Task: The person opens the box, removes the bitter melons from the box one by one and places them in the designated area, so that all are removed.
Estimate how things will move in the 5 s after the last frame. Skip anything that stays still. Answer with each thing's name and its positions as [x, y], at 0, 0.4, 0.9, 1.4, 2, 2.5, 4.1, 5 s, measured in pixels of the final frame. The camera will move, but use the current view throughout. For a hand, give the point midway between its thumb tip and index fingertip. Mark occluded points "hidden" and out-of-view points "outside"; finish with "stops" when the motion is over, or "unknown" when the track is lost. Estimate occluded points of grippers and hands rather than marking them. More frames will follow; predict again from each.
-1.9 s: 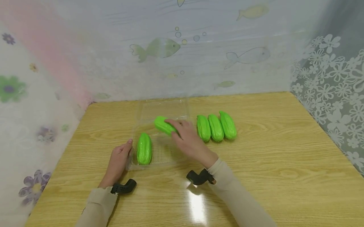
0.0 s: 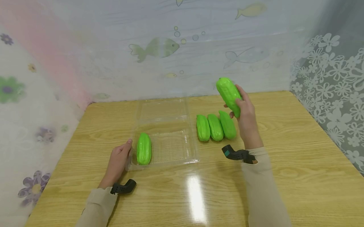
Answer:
green bitter melon: [230, 96] [241, 96] [243, 100] [245, 107] [244, 112] [243, 114] [238, 121] [239, 121]
right hand: [234, 92] [239, 94] [243, 97] [245, 103] [245, 108] [244, 109] [239, 116] [240, 115]

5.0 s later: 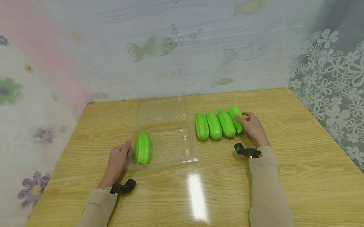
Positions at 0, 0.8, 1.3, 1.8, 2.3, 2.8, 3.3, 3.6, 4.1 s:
right hand: [238, 113] [241, 113] [241, 113] [244, 109] [243, 100] [223, 96] [196, 102] [176, 113] [156, 131]

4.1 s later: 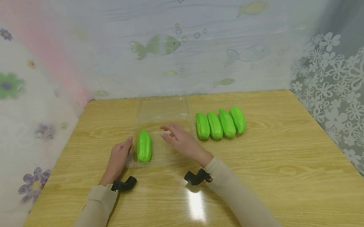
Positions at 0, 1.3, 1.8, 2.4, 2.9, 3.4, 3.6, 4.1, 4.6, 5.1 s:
green bitter melon: [144, 146] [144, 148] [144, 144] [146, 140] [151, 134] [157, 128] [160, 126] [170, 119] [184, 114] [201, 107]
right hand: [159, 131] [141, 145] [137, 150] [142, 148] [150, 137] [155, 126] [158, 123] [169, 118] [181, 113] [197, 105]

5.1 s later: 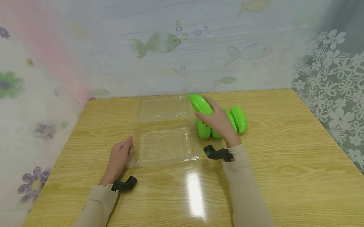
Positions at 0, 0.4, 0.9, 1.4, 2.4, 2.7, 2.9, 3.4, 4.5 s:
green bitter melon: [201, 105] [217, 101] [234, 98] [247, 101] [255, 108] [255, 111] [255, 112] [254, 116] hidden
right hand: [197, 103] [213, 99] [230, 95] [244, 97] [257, 104] [258, 105] [258, 107] [256, 110] unknown

